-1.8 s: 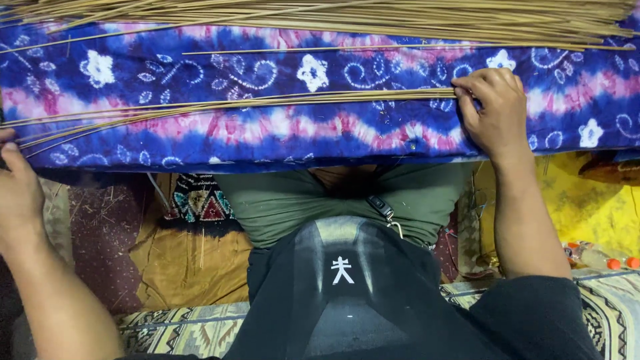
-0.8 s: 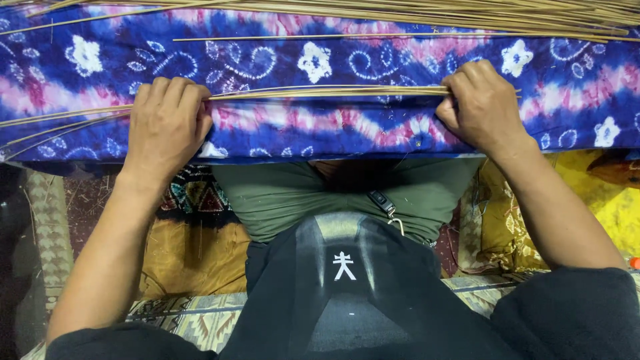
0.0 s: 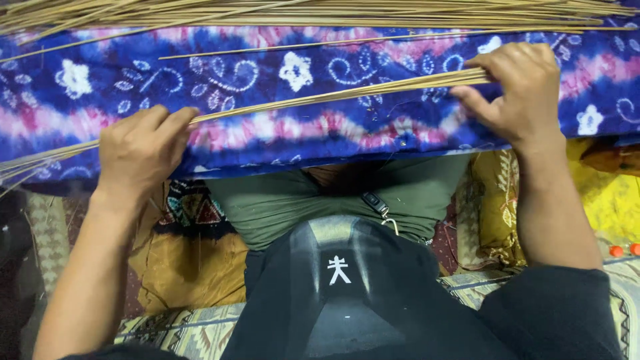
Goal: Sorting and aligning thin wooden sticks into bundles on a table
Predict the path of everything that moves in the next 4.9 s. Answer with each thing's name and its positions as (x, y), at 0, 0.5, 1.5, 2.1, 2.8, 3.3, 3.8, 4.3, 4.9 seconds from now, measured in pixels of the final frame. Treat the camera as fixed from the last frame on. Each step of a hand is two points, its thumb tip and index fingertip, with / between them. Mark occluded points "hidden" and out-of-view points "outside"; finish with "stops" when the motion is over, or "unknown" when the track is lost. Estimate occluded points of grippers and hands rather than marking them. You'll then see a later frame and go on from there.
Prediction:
small bundle of thin wooden sticks: (255, 109) (281, 107) (255, 114) (264, 119) (266, 115) (276, 110) (321, 89) (313, 87) (296, 95)
left hand: (196, 120)/(193, 113) (214, 131)/(206, 105) (289, 118)/(277, 100) (355, 103)/(372, 84) (361, 99)/(382, 85) (384, 101)/(408, 88) (254, 103)/(247, 73) (203, 105)/(204, 97) (208, 107)/(209, 101)
right hand: (459, 88)/(471, 71) (571, 35)/(507, 32) (479, 28)/(479, 78) (628, 43)/outside (631, 37)/outside (441, 104)/(441, 81) (507, 79)/(514, 76) (496, 73)/(489, 68) (474, 78)/(480, 75)

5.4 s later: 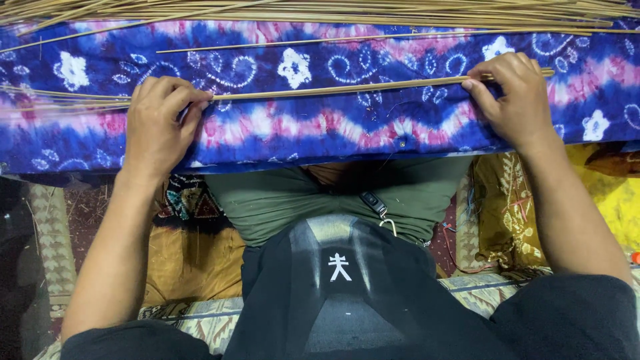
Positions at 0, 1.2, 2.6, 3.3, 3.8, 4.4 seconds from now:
small bundle of thin wooden sticks: (290, 93) (273, 99) (267, 101) stops
left hand: (203, 104)/(204, 97) (200, 112)/(194, 98) outside outside outside outside
right hand: (465, 82)/(474, 78) (464, 89)/(468, 67) outside outside outside outside

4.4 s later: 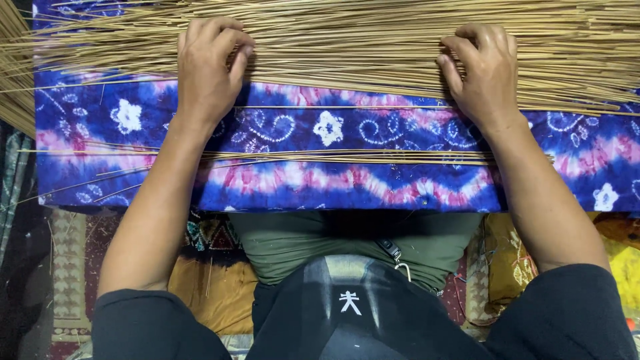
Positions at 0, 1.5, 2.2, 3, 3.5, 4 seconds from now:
single thin wooden stick: hidden (354, 30) (364, 112) (387, 165) (380, 165) (381, 166)
left hand: (248, 49)/(250, 46) (146, 35)/(157, 23) (223, 121)/(224, 119) (272, 166)/(272, 163) (257, 165)/(257, 164) (256, 168)/(257, 163)
right hand: (441, 55)/(445, 40) (526, 39)/(525, 36) (449, 113)/(444, 103) (291, 163)/(284, 163) (282, 161)/(269, 165) (272, 165)/(264, 165)

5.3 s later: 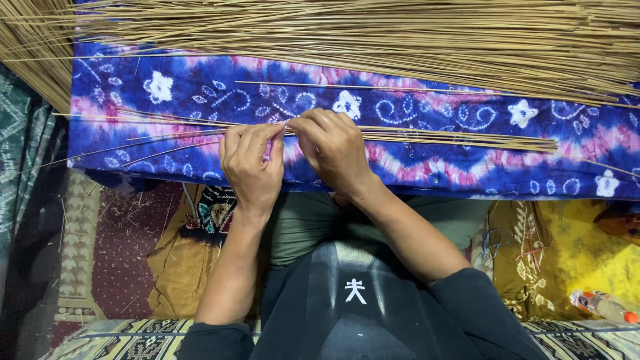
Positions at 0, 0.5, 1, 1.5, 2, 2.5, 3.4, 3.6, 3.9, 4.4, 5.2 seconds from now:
single thin wooden stick: (400, 131) (401, 131) (401, 131) (397, 132) (394, 130) (383, 115) (366, 117) (367, 118) (362, 124) (358, 119) (358, 111)
left hand: (282, 129)/(282, 126) (277, 132)/(283, 124) (273, 133)/(283, 125) (275, 133)/(282, 124) (279, 130)/(281, 123) (266, 133)/(266, 125) (266, 127)/(270, 120) (282, 124)/(286, 117) (285, 123)/(287, 120) (287, 129)/(292, 119) (297, 122)/(302, 117)
right hand: (300, 126)/(290, 127) (304, 126)/(292, 126) (303, 127)/(290, 128) (302, 126)/(290, 128) (304, 125)/(290, 128) (303, 123)/(289, 126) (313, 119)/(299, 118) (311, 119)/(297, 119) (311, 119)/(298, 120) (313, 123)/(302, 124) (340, 116)/(328, 112)

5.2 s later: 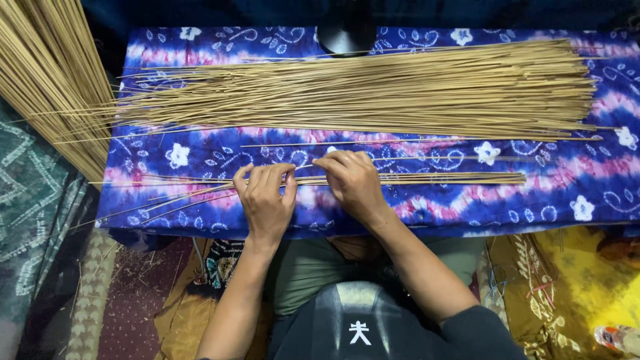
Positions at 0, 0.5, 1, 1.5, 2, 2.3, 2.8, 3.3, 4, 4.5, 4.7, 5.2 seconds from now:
single thin wooden stick: (340, 161) (345, 155) (342, 153) (331, 157) (326, 162) (323, 162) (312, 165) (304, 169) (288, 175) (281, 176) (280, 177) (276, 178)
left hand: (290, 173)/(294, 169) (306, 161)/(306, 160) (317, 157)/(318, 155) (320, 158)/(319, 155) (333, 163)/(334, 161) (338, 164)/(340, 160) (340, 164)/(341, 158) (342, 164)/(342, 159) (354, 169)/(355, 165) (352, 168)/(353, 160) (359, 167)/(362, 164) (363, 167)/(369, 161)
right hand: (325, 166)/(315, 163) (339, 161)/(331, 157) (343, 154)/(338, 150) (345, 158)/(339, 152) (347, 163)/(341, 160) (352, 163)/(342, 160) (361, 162)/(353, 159) (362, 165)/(354, 159) (367, 168)/(359, 164) (380, 165)/(370, 162) stops

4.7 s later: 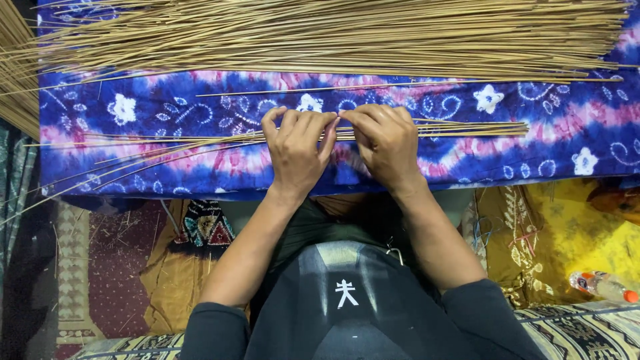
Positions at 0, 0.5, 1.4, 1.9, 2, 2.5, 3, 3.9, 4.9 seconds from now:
single thin wooden stick: (238, 136) (232, 137) (231, 138) (226, 130) (225, 138) (223, 132) (224, 140) (225, 137) (238, 144)
left hand: (333, 121)/(336, 118) (338, 121)/(344, 114) (354, 121)/(355, 112) (355, 120)/(355, 111) (360, 120)/(359, 118) (364, 122)/(364, 121) (369, 123)/(366, 123) (346, 124)/(360, 113) (330, 131)/(345, 111)
right hand: (353, 121)/(342, 117) (357, 121)/(347, 117) (372, 119)/(359, 112) (381, 119)/(370, 114) (375, 120)/(365, 116) (378, 122)/(370, 117) (377, 123)/(370, 119) (401, 118)/(389, 113) (416, 115)/(403, 111)

